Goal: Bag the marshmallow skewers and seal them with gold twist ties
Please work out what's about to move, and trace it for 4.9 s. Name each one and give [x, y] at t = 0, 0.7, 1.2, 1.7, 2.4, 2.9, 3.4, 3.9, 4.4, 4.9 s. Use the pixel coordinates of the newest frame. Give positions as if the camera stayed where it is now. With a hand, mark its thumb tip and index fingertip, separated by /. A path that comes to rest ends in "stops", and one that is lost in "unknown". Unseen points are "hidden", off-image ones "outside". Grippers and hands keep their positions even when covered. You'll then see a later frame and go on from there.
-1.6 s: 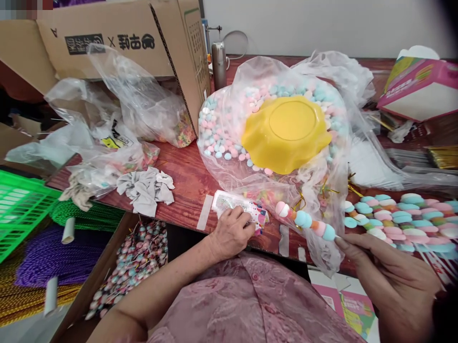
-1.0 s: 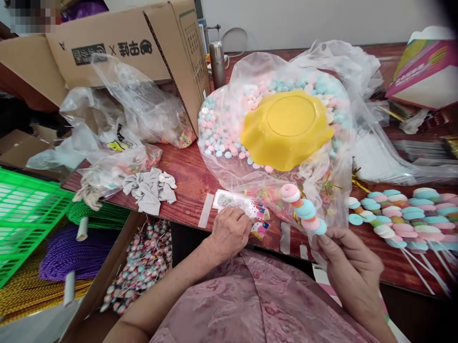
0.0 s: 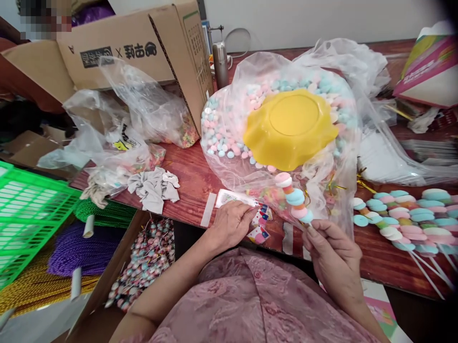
pastel marshmallow skewer with pink tip: [294, 197] [242, 176] [250, 176] [262, 170] [265, 174] [279, 199] [295, 228] [296, 244] [289, 242] [275, 246]
clear printed candy bag: [250, 212] [248, 230] [250, 232] [247, 212] [249, 213] [247, 209] [252, 219] [260, 235] [262, 234] [255, 237]
left hand: [255, 210]/[251, 221] [254, 206]/[252, 228] [255, 216]/[257, 224] [251, 214]/[237, 219] [247, 212]/[238, 220] [248, 211]/[233, 216] [256, 222]/[243, 224] [260, 235]/[250, 238] [263, 238]/[263, 226] [262, 243]/[256, 242]
right hand: [306, 228]/[305, 228] [254, 216]/[255, 210] [264, 209]/[268, 217] [272, 209]/[270, 205] [274, 209]/[273, 213] unknown

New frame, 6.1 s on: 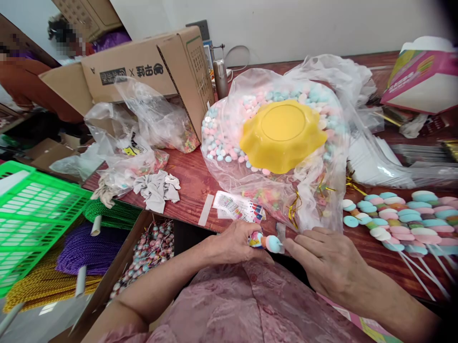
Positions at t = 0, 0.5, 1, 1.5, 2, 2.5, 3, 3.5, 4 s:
pastel marshmallow skewer with pink tip: [262, 241] [263, 236] [258, 235] [255, 233] [252, 236] [252, 228] [250, 232] [249, 230] [254, 233]
clear printed candy bag: [254, 239] [254, 236] [254, 237] [250, 234] [249, 236] [249, 230] [250, 232] [249, 231] [254, 233]
left hand: [272, 263]/[263, 249] [272, 257]/[260, 244] [271, 257]/[265, 231] [258, 241]/[250, 238] [265, 254]/[254, 245] [264, 245]/[259, 232] [263, 253]/[260, 241] [271, 253]/[263, 242] [283, 269]/[262, 247]
right hand: [304, 250]/[284, 250] [310, 242]/[289, 241] [278, 240]/[272, 246] [285, 232]/[271, 236] [276, 236]/[269, 246] [277, 220]/[270, 225] [269, 225]/[267, 233] [274, 218]/[259, 205] [263, 215]/[263, 223]

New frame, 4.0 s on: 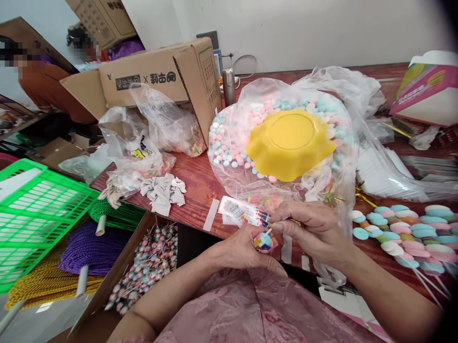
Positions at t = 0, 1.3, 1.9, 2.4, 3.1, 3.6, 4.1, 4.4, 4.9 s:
pastel marshmallow skewer with pink tip: [263, 242] [250, 235] [253, 251] [242, 252] [262, 239] [257, 241] [261, 235] [252, 238] [244, 240]
clear printed candy bag: [263, 242] [250, 235] [253, 253] [240, 254] [262, 239] [256, 244] [260, 238] [251, 239] [242, 243]
gold twist tie: hidden hidden hidden hidden hidden [378, 191] [303, 210] [288, 218] [267, 231]
left hand: [293, 282]/[270, 256] [249, 217]/[259, 215] [254, 235]/[262, 246] [259, 231]/[257, 243] [264, 239]/[257, 253] [277, 226]/[274, 235] [275, 219]/[275, 228] [265, 221]/[268, 227] [258, 225]/[258, 230]
right hand: [274, 224]/[273, 232] [255, 227]/[256, 235] [259, 230]/[251, 229] [264, 235]/[248, 229] [312, 227]/[297, 227] [380, 196]/[375, 198] [296, 216]/[291, 208] [271, 223]/[272, 195] [266, 240]/[264, 236]

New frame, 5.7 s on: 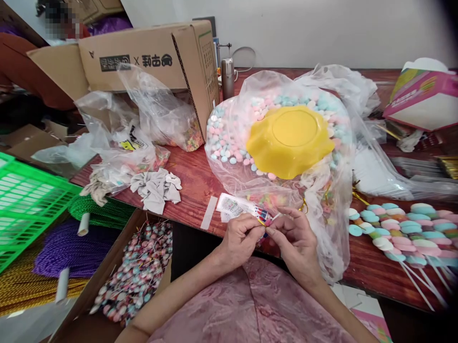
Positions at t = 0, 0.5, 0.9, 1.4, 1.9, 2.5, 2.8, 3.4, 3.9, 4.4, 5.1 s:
pastel marshmallow skewer with pink tip: [258, 238] [257, 237] [253, 239] [257, 243] [259, 255] [242, 273] [243, 276] [248, 279] [262, 276] [278, 272] [254, 225]
clear printed candy bag: [258, 238] [257, 237] [253, 239] [257, 243] [259, 255] [240, 273] [242, 275] [248, 279] [262, 277] [279, 275] [254, 225]
gold twist tie: [260, 221] [257, 224] [252, 222] [252, 223] [265, 242] [269, 263] [270, 268] hidden hidden [267, 253] hidden
left hand: [263, 227]/[264, 240] [261, 229]/[258, 245] [259, 226]/[253, 242] [268, 234]/[266, 245] [278, 252]/[262, 266] [275, 297]/[266, 286] [275, 307]/[266, 281] [262, 312]/[269, 265] [252, 234]/[252, 234] [276, 228]/[278, 199] [247, 213]/[256, 211]
right hand: [270, 227]/[278, 210] [268, 228]/[291, 197] [268, 236]/[266, 225] [269, 237]/[268, 246] [270, 252]/[271, 260] [287, 288]/[260, 289] [285, 293]/[266, 294] [280, 289]/[268, 284] [275, 231]/[272, 242] [256, 226]/[264, 237] [264, 230]/[266, 235]

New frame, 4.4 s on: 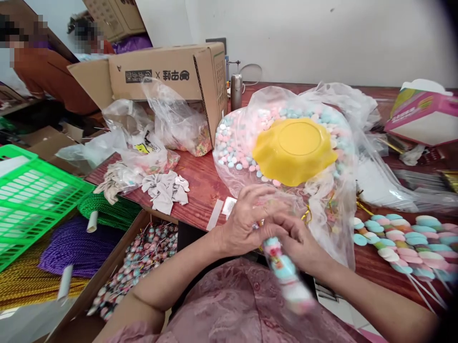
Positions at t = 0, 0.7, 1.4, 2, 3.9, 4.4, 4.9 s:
pastel marshmallow skewer with pink tip: [284, 272] [261, 227] hidden hidden hidden hidden hidden
clear printed candy bag: [286, 274] [261, 227] hidden hidden hidden hidden hidden
pastel marshmallow skewer with white base: hidden hidden hidden [407, 254] hidden hidden [301, 238]
left hand: [282, 229]/[285, 202] [255, 216]/[262, 214] [182, 240]/[193, 231] [252, 219]/[267, 214] [254, 219]/[256, 225] [252, 221]/[253, 226] [251, 221]/[249, 223]
right hand: [264, 227]/[271, 239] [271, 231]/[273, 237] [274, 247]/[271, 253] [416, 266]/[407, 261] unknown

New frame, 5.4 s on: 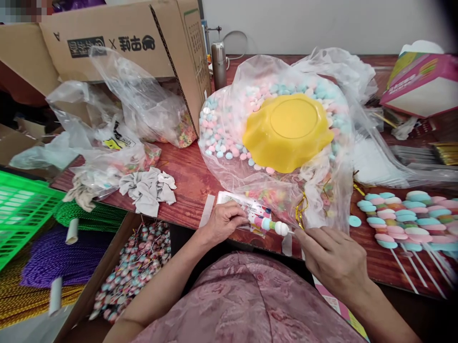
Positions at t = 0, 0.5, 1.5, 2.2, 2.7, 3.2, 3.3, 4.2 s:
pastel marshmallow skewer with white base: [267, 224] [262, 226] [267, 241] [265, 240] [272, 235] [253, 254] [241, 253] [257, 235]
clear printed candy bag: [248, 212] [248, 220] [266, 241] [265, 240] [272, 235] [253, 254] [241, 253] [257, 235]
left hand: [248, 218]/[247, 224] [253, 227]/[250, 221] [275, 259]/[270, 248] [283, 234]/[276, 236] [278, 225]/[284, 219] [274, 231]/[269, 241] [266, 229]/[264, 242] [263, 233]/[257, 247]
right hand: [307, 238]/[294, 234] [301, 235]/[290, 233] [286, 247]/[279, 253] [288, 225]/[277, 228] unknown

